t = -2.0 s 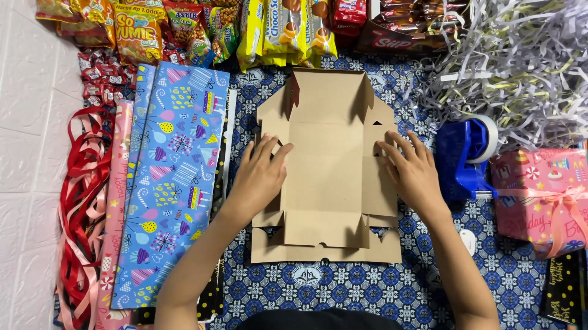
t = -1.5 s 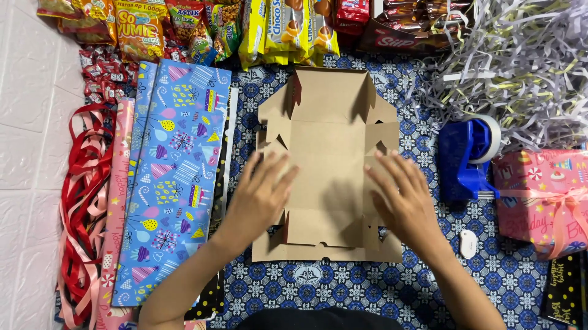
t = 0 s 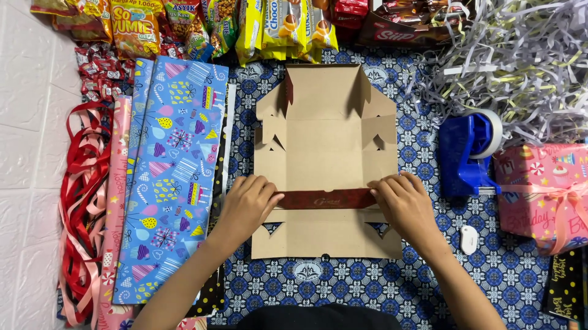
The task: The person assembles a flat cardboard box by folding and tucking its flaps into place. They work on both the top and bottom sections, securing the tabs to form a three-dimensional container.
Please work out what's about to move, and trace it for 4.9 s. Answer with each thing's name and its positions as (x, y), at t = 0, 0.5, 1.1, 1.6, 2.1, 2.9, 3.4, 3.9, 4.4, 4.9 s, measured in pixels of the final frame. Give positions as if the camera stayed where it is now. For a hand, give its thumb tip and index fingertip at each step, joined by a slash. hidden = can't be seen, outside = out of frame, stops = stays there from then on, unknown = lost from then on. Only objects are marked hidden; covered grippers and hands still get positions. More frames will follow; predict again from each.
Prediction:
left hand: (282, 196)/(274, 195) (291, 196)/(305, 181) (294, 210)/(304, 186) (293, 214)/(292, 207) (296, 168)/(295, 158) (298, 158)/(284, 147) (292, 153)/(282, 142) (295, 162)/(295, 154) (306, 181)/(307, 153) (310, 186)/(312, 153)
right hand: (372, 190)/(372, 187) (350, 204)/(346, 186) (355, 209)/(353, 192) (371, 211)/(375, 212) (373, 169)/(369, 162) (376, 162)/(377, 143) (367, 157)/(375, 138) (346, 167)/(351, 143) (337, 178)/(350, 144) (329, 185)/(334, 150)

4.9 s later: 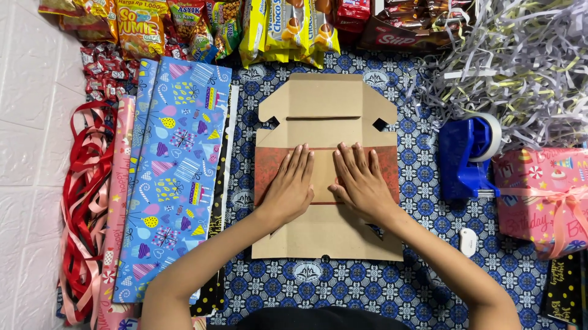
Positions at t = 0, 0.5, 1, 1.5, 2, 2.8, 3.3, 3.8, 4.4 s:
left hand: (311, 187)/(313, 154) (318, 189)/(318, 155) (323, 185)/(318, 149) (312, 180)/(301, 146) (319, 147)/(318, 118) (316, 146)/(321, 120) (317, 145)/(315, 116) (318, 144)/(314, 117) (324, 145)/(326, 118)
right hand: (330, 186)/(335, 152) (329, 187)/(330, 155) (325, 187)/(333, 152) (345, 182)/(359, 150) (335, 156)/(345, 121) (329, 149)/(332, 119) (331, 146)/(346, 118) (330, 145)/(345, 118) (332, 146)/(330, 119)

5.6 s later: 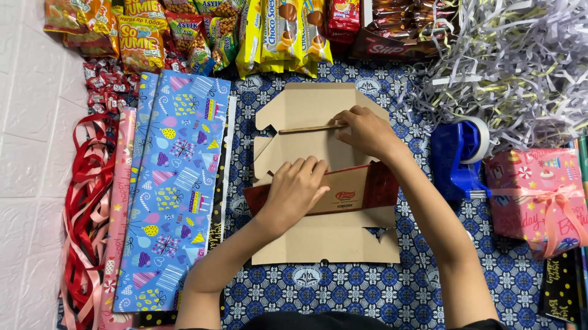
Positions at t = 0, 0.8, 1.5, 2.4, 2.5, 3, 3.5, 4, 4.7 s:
left hand: (326, 189)/(324, 167) (314, 228)/(330, 215) (328, 220)/(354, 188) (326, 224)/(340, 205) (325, 228)/(334, 217) (328, 238)/(337, 211) (327, 177)/(318, 149) (326, 185)/(321, 150) (326, 185)/(321, 149)
right hand: (340, 136)/(338, 122) (365, 124)/(362, 119) (358, 117)/(352, 116) (357, 193)/(339, 186) (356, 194)/(339, 185) (349, 198)/(336, 181) (349, 199)/(334, 182) (325, 174)/(332, 144) (326, 172)/(326, 146)

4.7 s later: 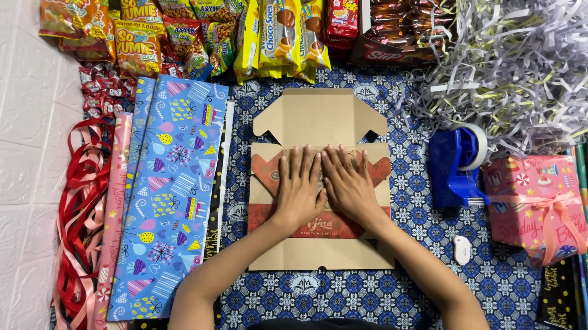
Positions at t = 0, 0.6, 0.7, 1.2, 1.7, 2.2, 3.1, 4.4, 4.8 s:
brown cardboard box blank with red printed outside: (321, 186) (320, 187) (320, 187) (321, 187) (321, 187) (320, 186) (321, 188) (320, 173) (320, 180)
left hand: (324, 192)/(319, 155) (322, 192)/(319, 155) (322, 192)/(320, 155) (323, 190)/(320, 154) (325, 190)/(302, 149) (327, 190)/(297, 151) (314, 179)/(302, 158) (317, 241)/(329, 235) (320, 284)/(325, 265)
right hand: (324, 178)/(325, 152) (325, 177)/(332, 150) (325, 177)/(333, 149) (323, 178)/(341, 149) (325, 179)/(347, 151) (325, 177)/(348, 149) (328, 219)/(333, 164) (335, 152)/(336, 121) (338, 155)/(336, 130)

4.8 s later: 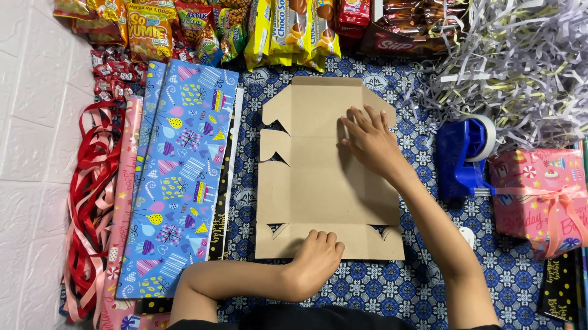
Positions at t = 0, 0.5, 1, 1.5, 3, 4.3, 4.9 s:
left hand: (324, 269)/(330, 251) (296, 213)/(287, 197) (244, 237)/(242, 234) (261, 244)/(255, 245) (286, 236)/(269, 209) (287, 236)/(282, 217) (289, 237)/(279, 210)
right hand: (345, 142)/(344, 117) (407, 191)/(400, 186) (406, 239)/(404, 228) (402, 236)/(399, 223) (384, 229)/(386, 211) (383, 228)/(386, 217) (391, 225)/(390, 215)

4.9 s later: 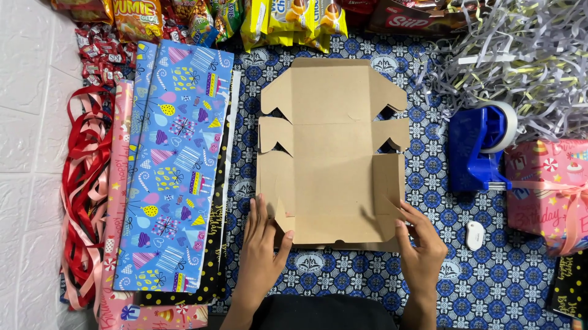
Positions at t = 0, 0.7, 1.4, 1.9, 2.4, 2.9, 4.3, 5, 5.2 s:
left hand: (290, 233)/(280, 204) (294, 234)/(270, 199) (294, 229)/(274, 203) (295, 213)/(286, 187) (299, 199)/(292, 181) (293, 199)/(286, 179) (292, 196)/(285, 179) (292, 189)/(287, 175) (289, 189)/(288, 174)
right hand: (398, 222)/(398, 211) (414, 219)/(412, 211) (402, 219)/(402, 210) (398, 214)/(402, 199) (392, 201)/(396, 194) (381, 201)/(394, 198) (382, 198)/(390, 197) (387, 199)/(391, 192) (353, 211)/(353, 205)

